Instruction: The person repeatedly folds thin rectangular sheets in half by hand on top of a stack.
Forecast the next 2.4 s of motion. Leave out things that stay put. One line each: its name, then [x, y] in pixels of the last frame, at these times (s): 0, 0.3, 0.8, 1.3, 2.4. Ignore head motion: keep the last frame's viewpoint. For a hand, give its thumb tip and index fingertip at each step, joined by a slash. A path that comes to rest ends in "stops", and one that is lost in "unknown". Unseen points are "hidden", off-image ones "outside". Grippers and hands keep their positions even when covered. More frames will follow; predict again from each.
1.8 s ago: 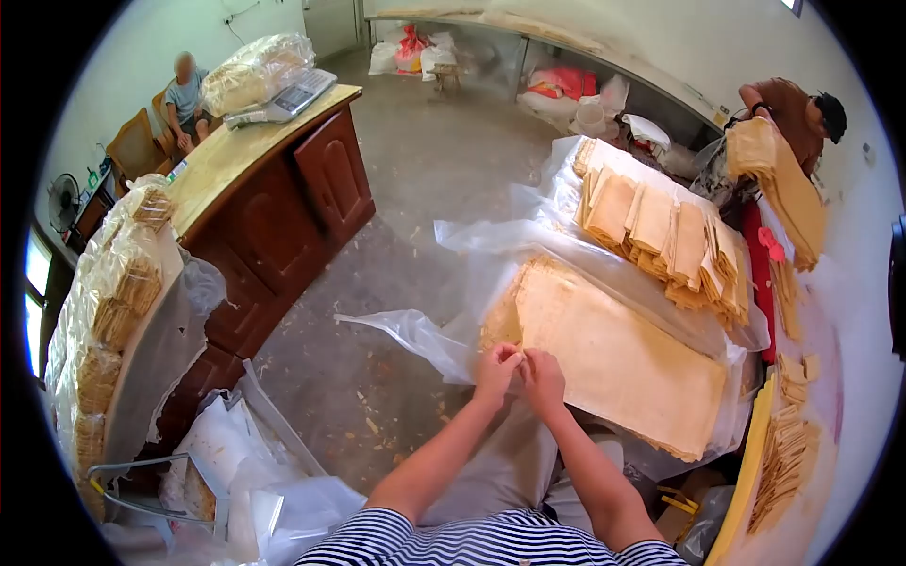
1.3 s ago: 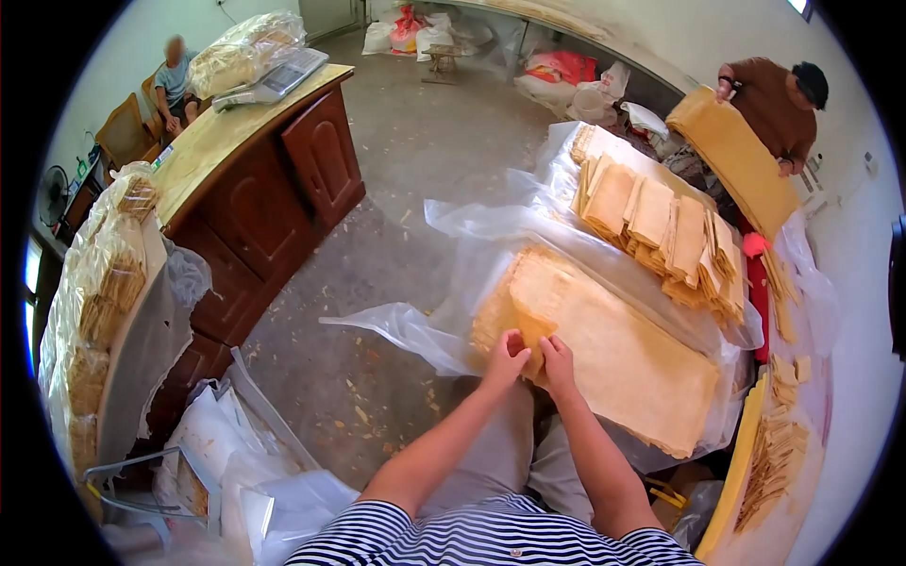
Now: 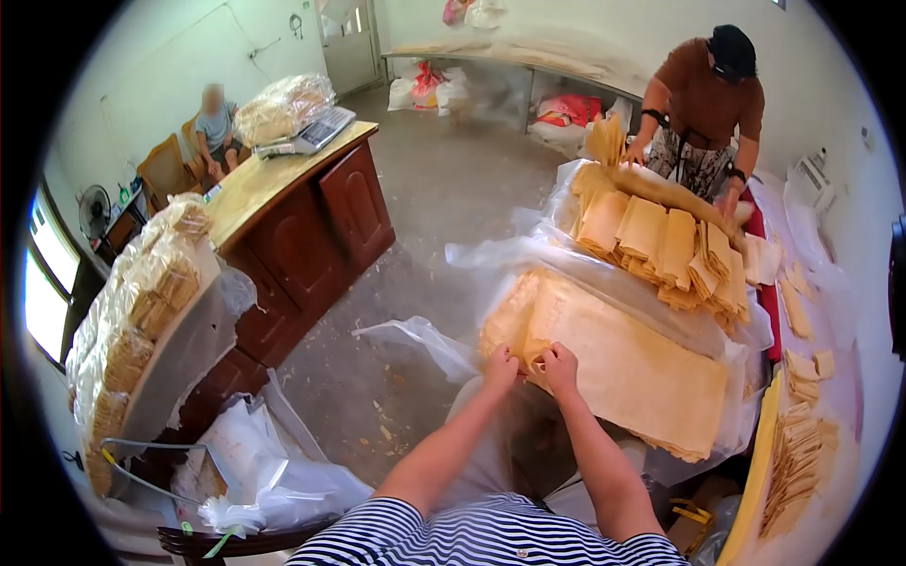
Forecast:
left hand: [514, 356]/[514, 339] [507, 347]/[508, 334] [523, 345]/[511, 326] [510, 345]/[507, 320] [536, 312]/[520, 308]
right hand: [543, 351]/[544, 356] [529, 360]/[531, 363] [563, 370]/[563, 373] [616, 355]/[611, 355] [580, 370]/[583, 360]

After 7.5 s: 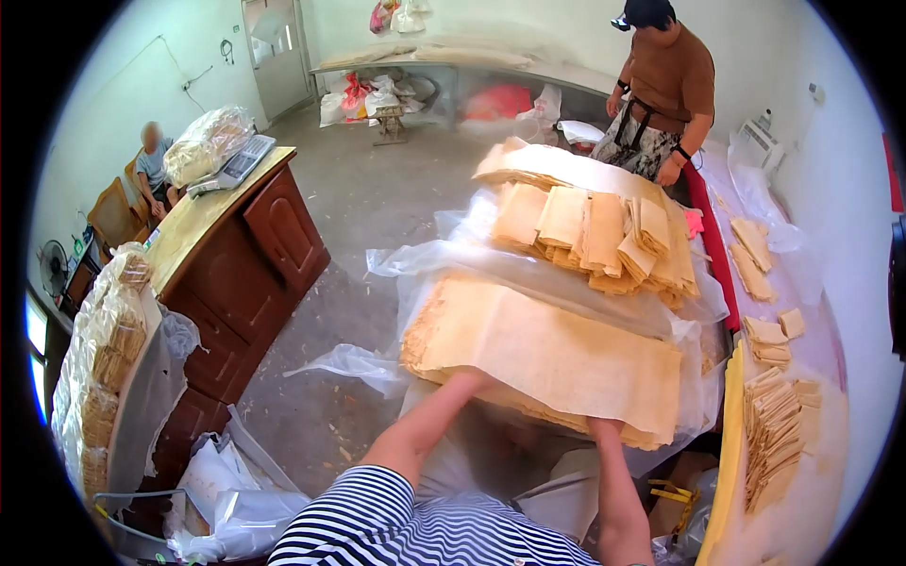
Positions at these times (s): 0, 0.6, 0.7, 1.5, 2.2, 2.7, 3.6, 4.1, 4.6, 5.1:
thin tan rectangular sheet: [555, 354] [545, 348] [550, 348] [548, 357] [513, 349] [510, 380] [539, 362] [533, 358] [530, 363] [528, 364]
left hand: [508, 381]/[498, 368] [459, 334]/[465, 335] [449, 328]/[456, 322] [455, 363]/[462, 362] [477, 380]/[479, 382] [455, 382]/[453, 357] [490, 372]/[487, 361] [522, 411]/[538, 373] [481, 397]/[501, 372] [476, 387]/[484, 357]
right hand: [592, 398]/[602, 389] [580, 409]/[594, 398] [577, 415]/[593, 403] [631, 383]/[632, 378] [504, 403]/[512, 372] [554, 409]/[546, 395] [570, 384]/[576, 382] [565, 383]/[577, 373] [545, 413]/[551, 379] [548, 409]/[556, 374]

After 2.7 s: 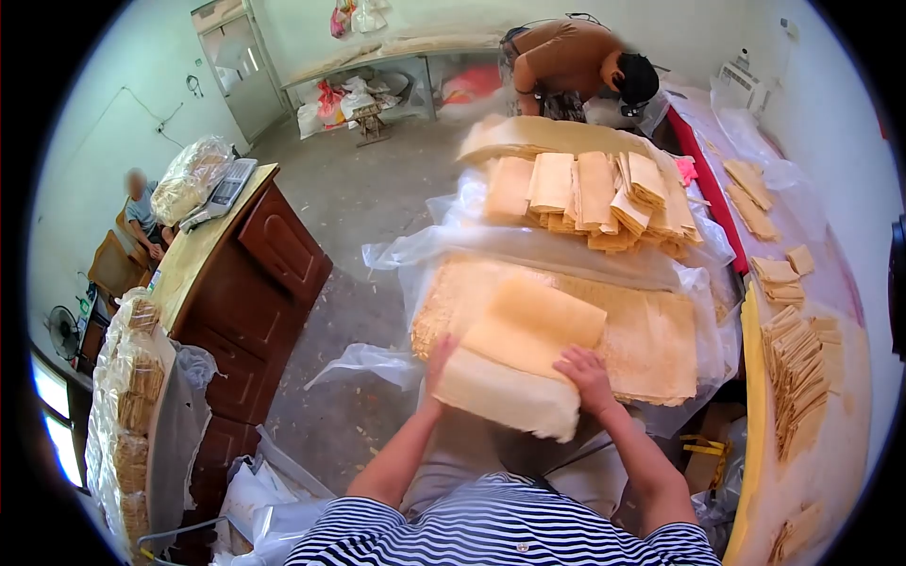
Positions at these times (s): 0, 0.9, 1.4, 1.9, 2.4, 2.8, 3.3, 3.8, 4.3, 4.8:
thin tan rectangular sheet: [521, 354] [549, 331] [542, 328] [539, 333] [538, 335] [542, 328] [539, 313] [528, 313] [546, 319] [571, 310]
left hand: [467, 364]/[461, 339] [501, 348]/[497, 338] [539, 383]/[548, 343] [496, 375]/[511, 347] [489, 366]/[493, 335] [495, 337]/[481, 314] [479, 308]/[474, 295] [532, 347]/[526, 332] [458, 307]/[460, 294] [510, 298]/[522, 272]
right hand: [570, 377]/[559, 364] [584, 349]/[589, 347] [578, 348]/[589, 337] [562, 382]/[564, 347] [564, 377]/[567, 341] [591, 340]/[603, 329] [578, 338]/[580, 330] [560, 350]/[560, 348] [628, 344]/[625, 342] [686, 318]/[685, 311]

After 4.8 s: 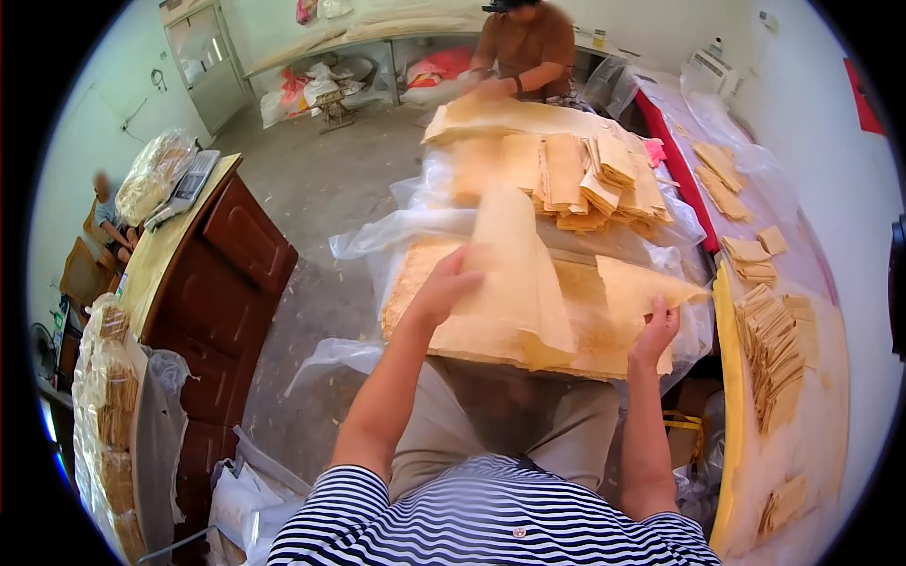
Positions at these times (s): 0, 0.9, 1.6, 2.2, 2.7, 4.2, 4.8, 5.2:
thin tan rectangular sheet: [545, 290] [475, 299] [469, 302] [512, 310] [508, 307] [495, 312] stops
left hand: [483, 280]/[494, 253] [475, 375]/[455, 338] [447, 338]/[450, 336] [462, 344]/[463, 345] [481, 337]/[481, 348] [460, 343]/[462, 338] [468, 340]/[467, 336] [477, 348]/[476, 344]
right hand: [661, 295]/[659, 289] [488, 353]/[485, 356] [559, 302]/[544, 296] [575, 337]/[572, 334] [562, 344]/[562, 342] [520, 384]/[522, 351] [527, 376]/[527, 346] [527, 373]/[530, 338]

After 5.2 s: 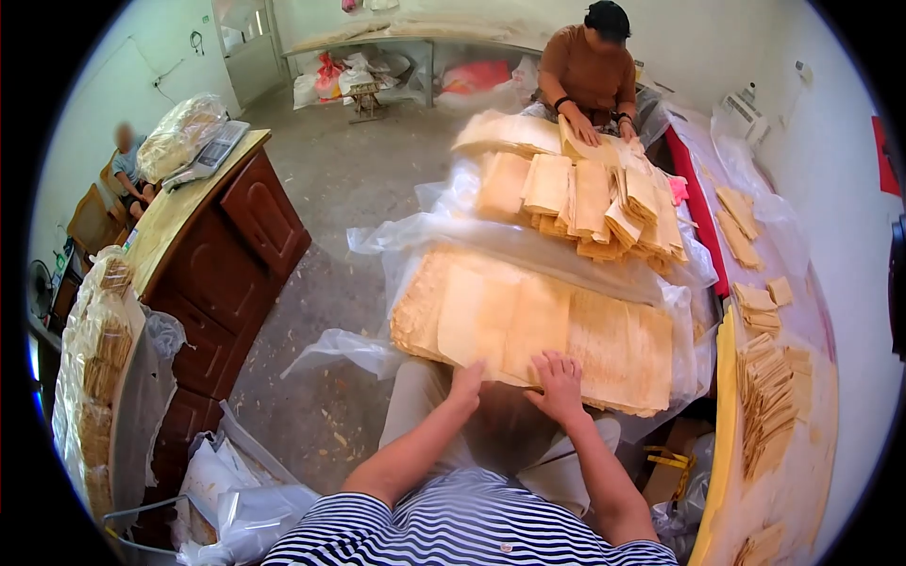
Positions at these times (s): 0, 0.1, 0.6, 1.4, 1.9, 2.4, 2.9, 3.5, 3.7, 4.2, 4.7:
thin tan rectangular sheet: [504, 321] [504, 322] [508, 320] [553, 343] [570, 349] [544, 360] [542, 355] [552, 339] stops
left hand: [483, 360]/[482, 356] [485, 359]/[483, 354] [484, 353]/[476, 344] [493, 315]/[490, 291] [542, 323]/[543, 291] [512, 350]/[511, 314] [510, 344]/[519, 319] [542, 369]/[557, 337] [539, 373]/[553, 347] [509, 336]/[510, 333] [516, 325]/[515, 308]
right hand: [529, 392]/[538, 358] [530, 389]/[540, 355] [516, 382]/[522, 352] [586, 383]/[582, 364] [589, 391]/[596, 363] [592, 380]/[590, 355] [578, 401]/[574, 383] [577, 371]/[584, 364] [583, 372]/[602, 355] [571, 373]/[573, 361] [586, 350]/[588, 344]

